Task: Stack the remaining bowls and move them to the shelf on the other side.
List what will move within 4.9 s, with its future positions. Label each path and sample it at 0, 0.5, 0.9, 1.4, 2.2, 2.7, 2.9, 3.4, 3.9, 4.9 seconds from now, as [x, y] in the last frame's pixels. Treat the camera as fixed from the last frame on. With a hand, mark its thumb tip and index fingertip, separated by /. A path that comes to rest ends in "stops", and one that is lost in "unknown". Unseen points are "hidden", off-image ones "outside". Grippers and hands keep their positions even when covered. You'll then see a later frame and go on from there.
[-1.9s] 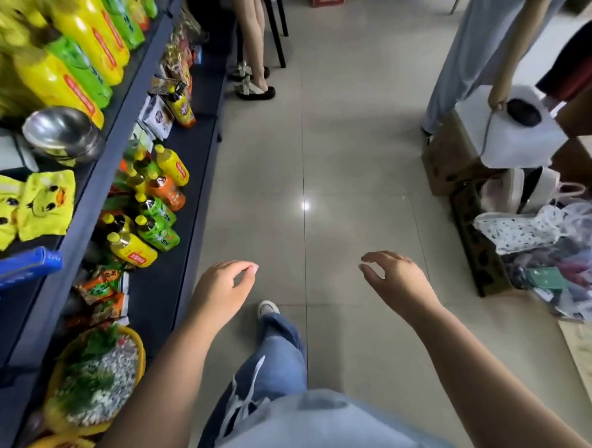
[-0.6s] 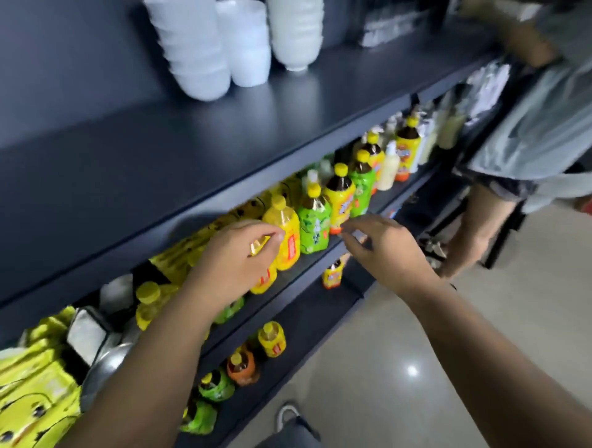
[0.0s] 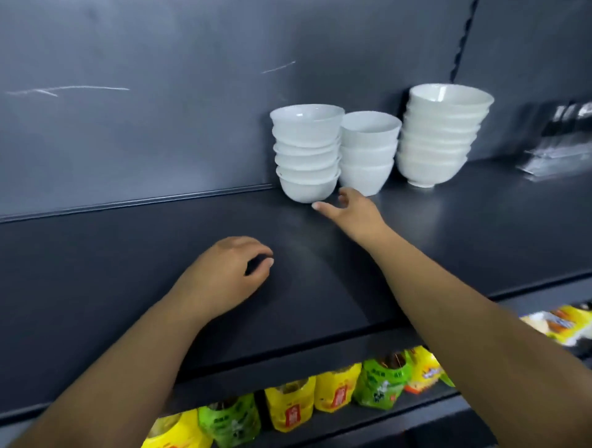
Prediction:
stack of five small white flared bowls: [308, 152] [308, 150] [287, 164] [247, 191] [246, 192] [244, 192] [244, 189] [241, 193] outside hidden
left hand: [272, 256]/[276, 251] [271, 249]/[260, 247] [242, 232]/[242, 222] [250, 208]/[225, 176] [251, 206]/[225, 167] [239, 197]/[224, 170] [239, 196]/[219, 168] [264, 203]/[226, 182] outside unknown
right hand: [312, 202]/[331, 192] [290, 181]/[327, 176] [280, 203]/[301, 181] [257, 225]/[261, 164] [255, 180]/[256, 140] [250, 170]/[247, 139] [248, 178]/[250, 141] [258, 205]/[255, 170] outside unknown

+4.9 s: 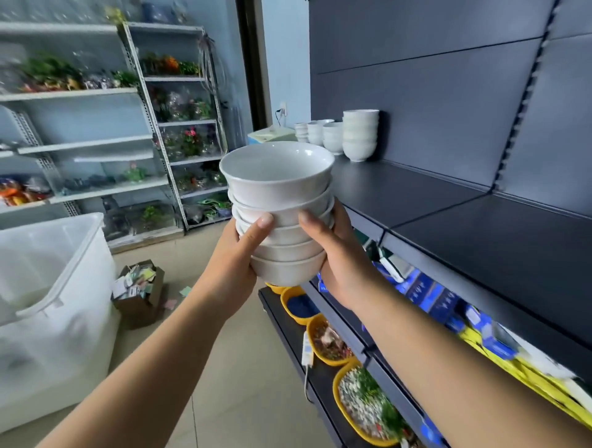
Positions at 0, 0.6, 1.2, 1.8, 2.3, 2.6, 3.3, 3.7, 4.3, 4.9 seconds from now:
stack of five small white flared bowls: [280, 212] [297, 158] [368, 167] [399, 163] [416, 157] [417, 156] [417, 156] [417, 156] hidden hidden
left hand: [281, 218]/[283, 196] [273, 140]/[287, 145] [318, 138]/[342, 142] [354, 133]/[372, 143] [368, 153]/[371, 155] [366, 152]/[368, 147] [323, 166]/[330, 168] [266, 229]/[275, 240] [227, 339]/[233, 349] outside
right hand: [298, 220]/[300, 191] [276, 140]/[292, 135] [323, 162]/[353, 142] [355, 158]/[387, 140] [371, 153]/[403, 138] [373, 153]/[404, 139] [354, 163]/[371, 157] [270, 259]/[278, 271] [143, 422]/[144, 446] outside

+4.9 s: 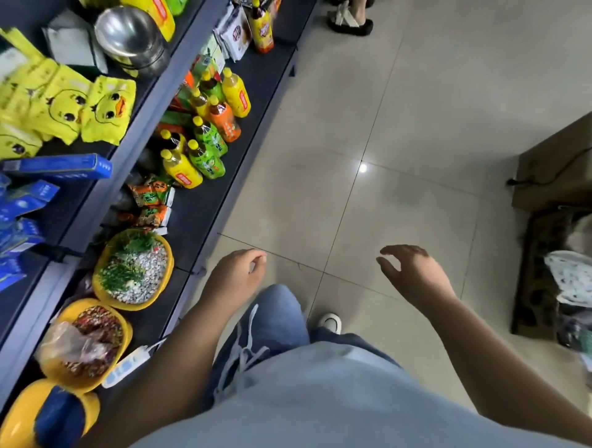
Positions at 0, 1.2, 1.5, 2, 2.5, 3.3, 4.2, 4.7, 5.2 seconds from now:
left hand: [259, 251]/[261, 246] outside outside outside outside outside unknown
right hand: [379, 255]/[380, 246] outside outside outside outside outside unknown

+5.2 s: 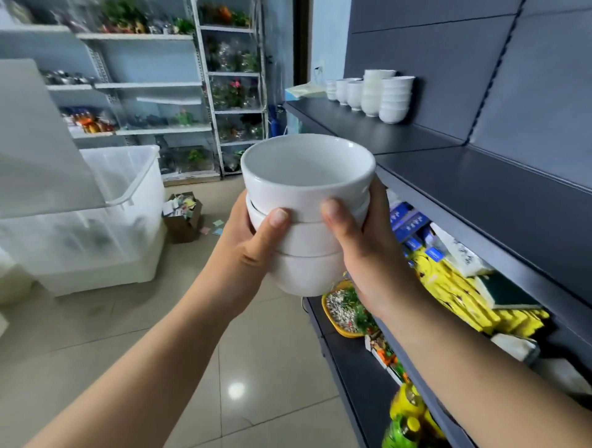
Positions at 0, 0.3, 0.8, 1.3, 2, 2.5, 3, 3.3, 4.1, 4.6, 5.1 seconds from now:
stack of three deep white bowls: [308, 214] [280, 151] [307, 107] [349, 94] [355, 99] [369, 102] [405, 104] [410, 103] [383, 89] hidden hidden
left hand: [304, 212]/[302, 179] [278, 138]/[278, 127] [308, 95]/[306, 95] [346, 90]/[357, 93] [352, 106]/[373, 108] [364, 125]/[379, 111] [400, 121]/[407, 119] [404, 121]/[410, 119] [379, 100]/[387, 100] [296, 183]/[300, 193] [220, 269]/[231, 288]
right hand: [325, 210]/[332, 168] [284, 142]/[292, 127] [310, 99]/[313, 99] [348, 87]/[366, 93] [349, 108]/[382, 109] [365, 121]/[388, 114] [402, 121]/[418, 114] [406, 121]/[424, 114] [383, 123]/[392, 125] [275, 210]/[279, 219] [175, 293]/[172, 309]

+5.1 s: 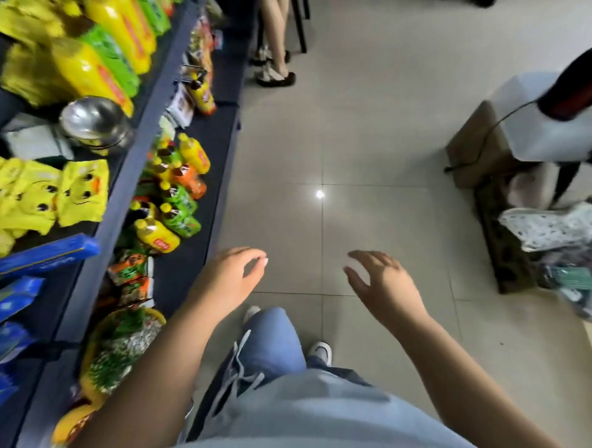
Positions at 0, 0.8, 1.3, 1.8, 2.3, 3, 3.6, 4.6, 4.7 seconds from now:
left hand: [267, 258]/[262, 258] [228, 15]/[227, 27] outside outside outside outside outside outside outside
right hand: [344, 261]/[346, 243] [288, 12]/[289, 9] outside outside outside outside outside outside outside

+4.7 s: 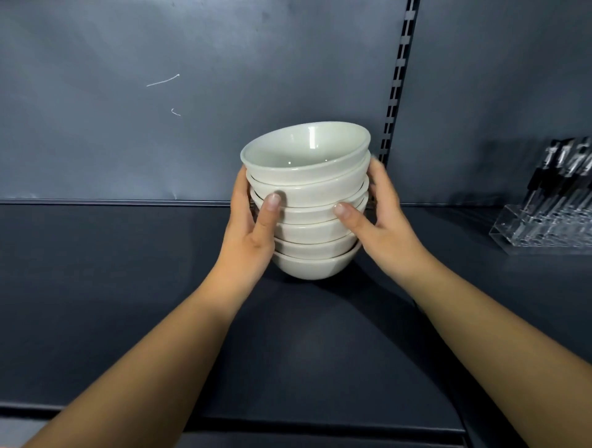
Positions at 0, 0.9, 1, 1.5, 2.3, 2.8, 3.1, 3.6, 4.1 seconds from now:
left hand: [287, 187]/[274, 160] [303, 190]/[271, 154] [299, 192]/[271, 156] [295, 218]/[267, 191] unknown
right hand: [322, 202]/[351, 152] [327, 188]/[336, 146] [324, 192]/[344, 144] [342, 230]/[328, 181] unknown

